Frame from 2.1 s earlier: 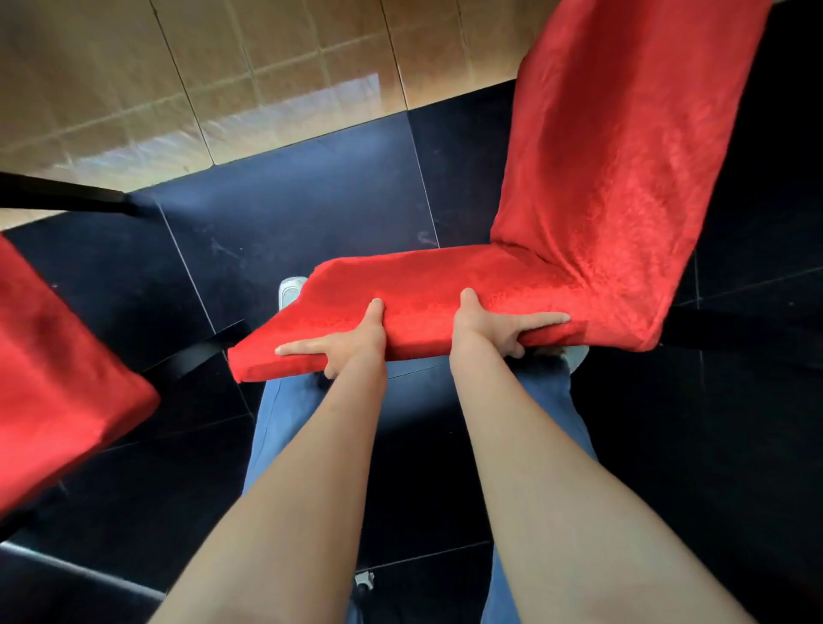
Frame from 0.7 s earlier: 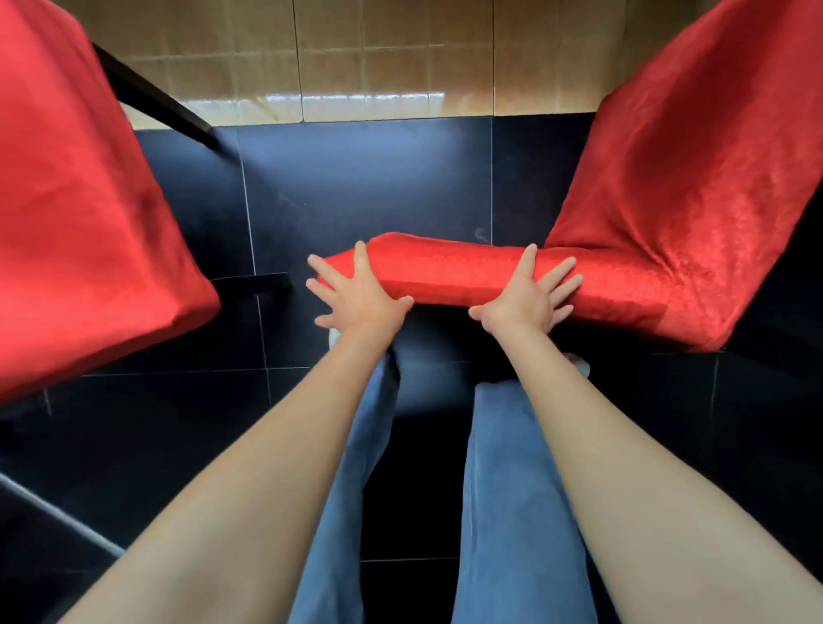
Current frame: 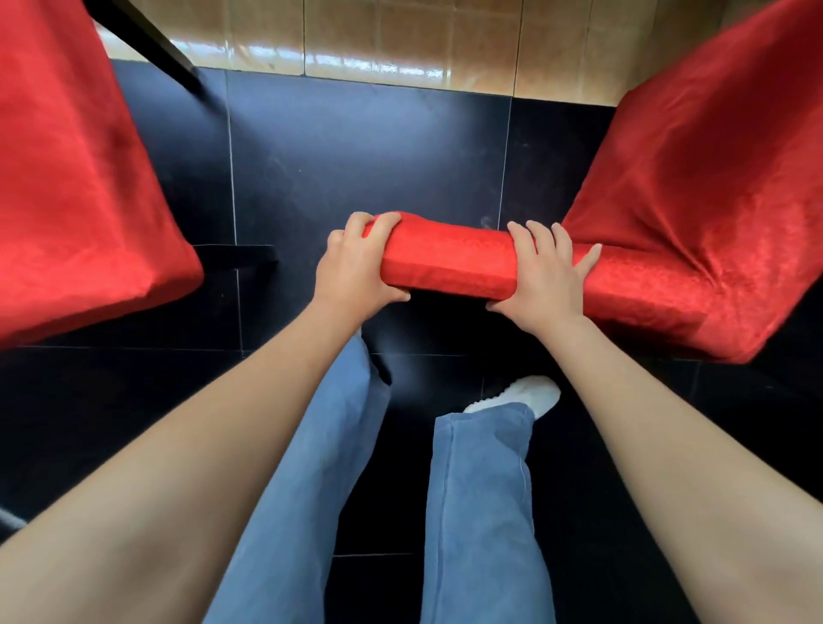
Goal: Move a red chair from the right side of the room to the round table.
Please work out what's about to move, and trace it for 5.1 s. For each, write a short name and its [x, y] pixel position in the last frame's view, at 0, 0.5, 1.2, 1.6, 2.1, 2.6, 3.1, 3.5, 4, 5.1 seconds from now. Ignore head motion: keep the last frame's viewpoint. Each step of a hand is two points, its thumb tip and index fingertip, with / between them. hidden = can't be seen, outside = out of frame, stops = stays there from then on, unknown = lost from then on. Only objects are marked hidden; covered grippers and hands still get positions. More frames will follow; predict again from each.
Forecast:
red fabric-covered chair: [637, 255] [641, 258] [663, 231] [760, 209] [814, 204] outside outside outside outside outside
left hand: [410, 299]/[394, 216] [412, 291]/[400, 224] [398, 274]/[378, 217] [471, 245]/[431, 176] [758, 262]/[806, 11] unknown
right hand: [487, 307]/[513, 223] [497, 297]/[529, 259] [515, 286]/[555, 256] [607, 261]/[665, 211] outside outside outside outside outside outside

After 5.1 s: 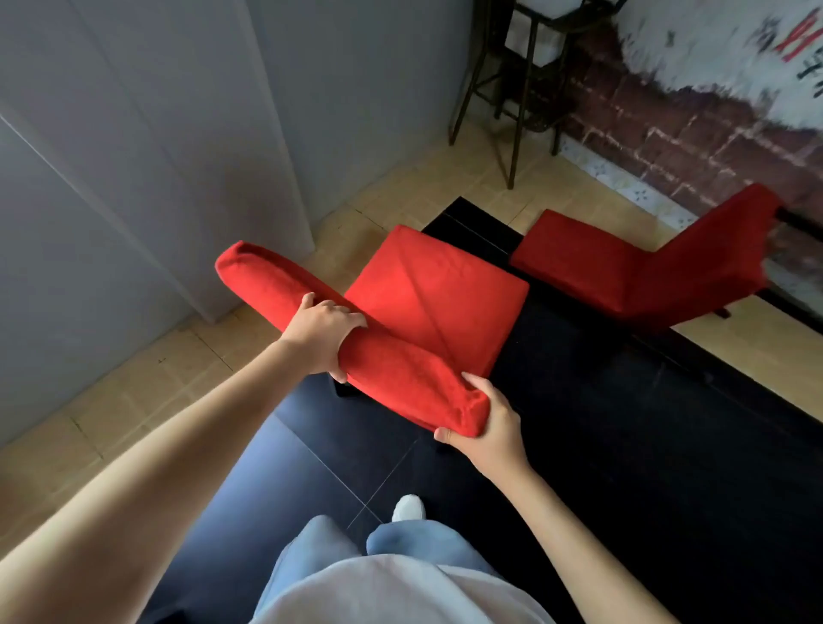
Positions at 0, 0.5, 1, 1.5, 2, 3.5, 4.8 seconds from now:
red fabric-covered chair: [643, 277] [643, 277] [643, 277] [643, 277] [643, 277] [643, 277] [623, 274]
left hand: [344, 384]/[364, 326] [345, 399]/[365, 329] [395, 406]/[413, 342] [562, 354]/[562, 309] [609, 286]/[592, 264] [583, 244]/[569, 240] [560, 274]/[534, 267]
right hand: [434, 444]/[457, 382] [423, 453]/[459, 398] [456, 470]/[522, 405] [617, 410]/[668, 369] [680, 306]/[708, 287] [610, 255]/[625, 261] [586, 291]/[614, 307]

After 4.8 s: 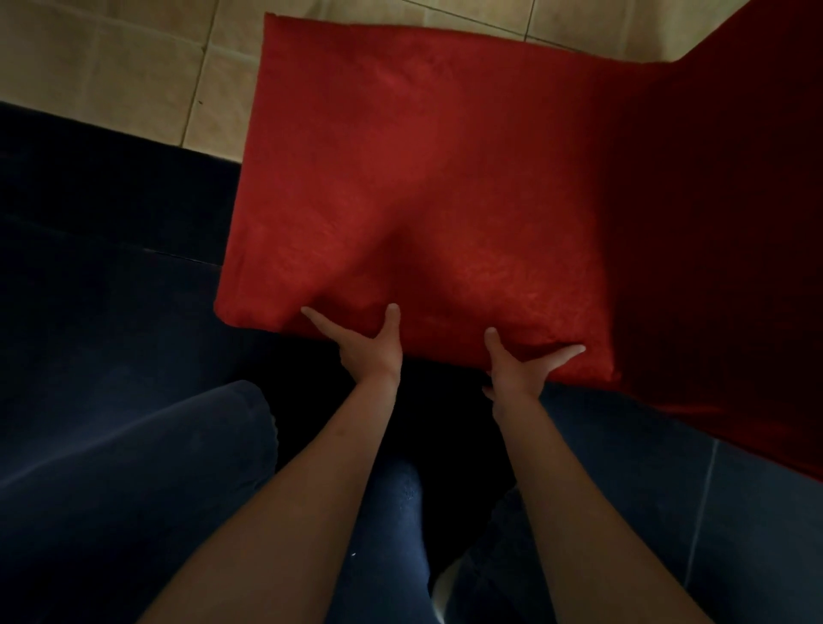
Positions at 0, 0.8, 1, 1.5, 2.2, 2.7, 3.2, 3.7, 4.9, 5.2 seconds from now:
red fabric-covered chair: [592, 219] [603, 232] [613, 236] [643, 230] [775, 128] outside outside outside outside outside
left hand: [389, 301]/[302, 313] [391, 302]/[301, 308] [389, 308]/[299, 308] [399, 298]/[291, 302] [373, 155]/[200, 165] outside/[206, 17] outside outside outside outside
right hand: [486, 327]/[582, 348] [483, 324]/[578, 344] [487, 330]/[581, 343] [514, 318]/[624, 339] [574, 194]/[736, 228] [643, 49]/[819, 88] [614, 65]/[783, 128] [585, 42]/[759, 137] outside outside

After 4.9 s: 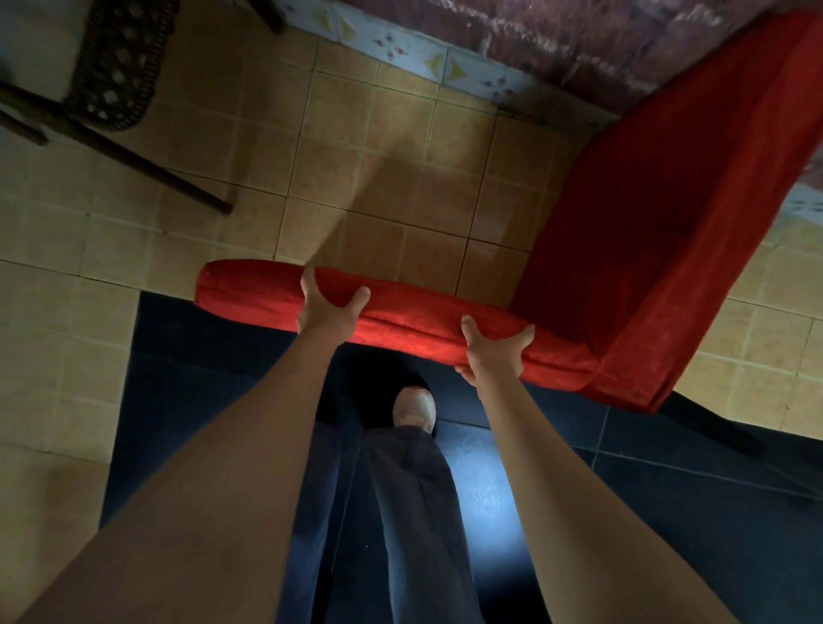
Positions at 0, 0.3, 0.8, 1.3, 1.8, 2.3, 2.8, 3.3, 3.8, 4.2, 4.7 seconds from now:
red fabric-covered chair: [572, 322] [560, 320] [503, 304] [481, 306] [471, 307] [477, 304] [498, 324] [670, 423] outside outside hidden
left hand: [365, 286]/[307, 264] [343, 301]/[302, 273] [274, 316]/[261, 257] [266, 330]/[257, 255] [256, 331]/[245, 257] [258, 321]/[245, 271] [229, 357]/[206, 260] [219, 364]/[179, 311] [290, 477]/[278, 384] outside unknown
right hand: [465, 315]/[533, 328] [443, 326]/[500, 317] [333, 331]/[369, 271] [326, 330]/[359, 282] [328, 330]/[364, 283] [340, 324]/[370, 291] [353, 349]/[386, 305] [426, 422]/[468, 359] [692, 603]/[747, 490] outside unknown

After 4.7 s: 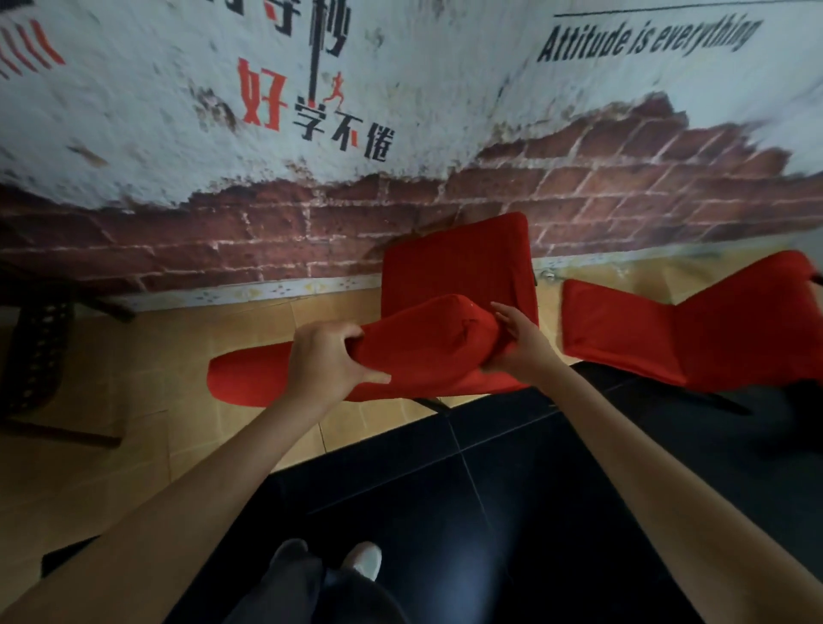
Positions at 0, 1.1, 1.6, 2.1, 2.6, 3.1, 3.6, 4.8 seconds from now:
red fabric-covered chair: [437, 332] [580, 338] [639, 335] [669, 348] [673, 367] [672, 398] [660, 420] [506, 318]
left hand: [394, 381]/[366, 342] [549, 374]/[503, 311] [672, 367]/[615, 322] [701, 373]/[649, 327] [685, 399]/[641, 330] [678, 420]/[617, 361] [682, 450]/[618, 391] [806, 372]/[769, 318]
right hand: [477, 378]/[490, 307] [625, 371]/[651, 262] [716, 362]/[729, 285] [744, 369]/[760, 307] [739, 407]/[743, 354] [750, 438]/[752, 393] [757, 463]/[772, 406] [795, 427]/outside

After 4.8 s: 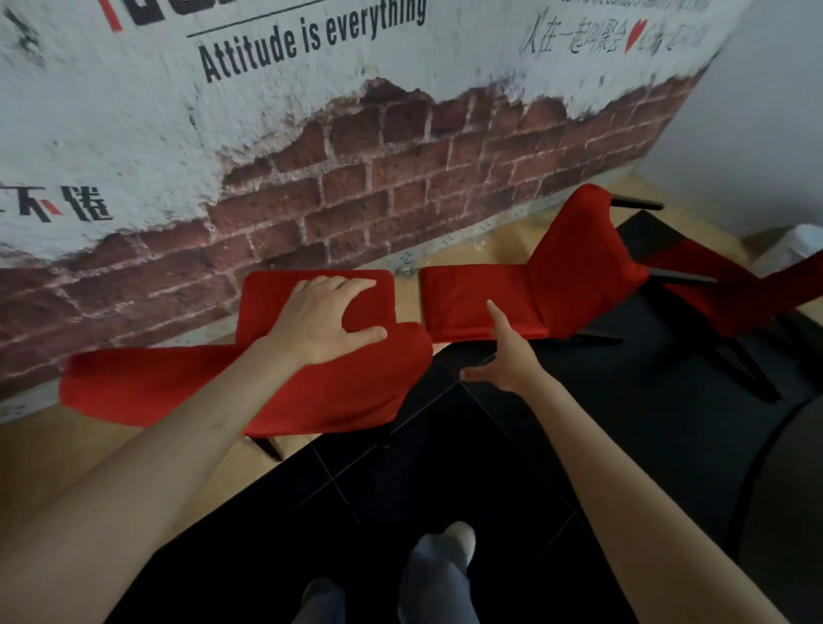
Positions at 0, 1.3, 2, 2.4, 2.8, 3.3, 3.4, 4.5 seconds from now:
left hand: [384, 328]/[370, 281] [506, 255]/[491, 249] [480, 325]/[464, 319] [478, 325]/[457, 326] [478, 324]/[456, 328] [478, 325]/[454, 339] stops
right hand: [456, 375]/[490, 299] [535, 276]/[544, 259] [509, 327]/[524, 324] [508, 324]/[528, 323] [507, 325]/[532, 327] [508, 323]/[538, 335] stops

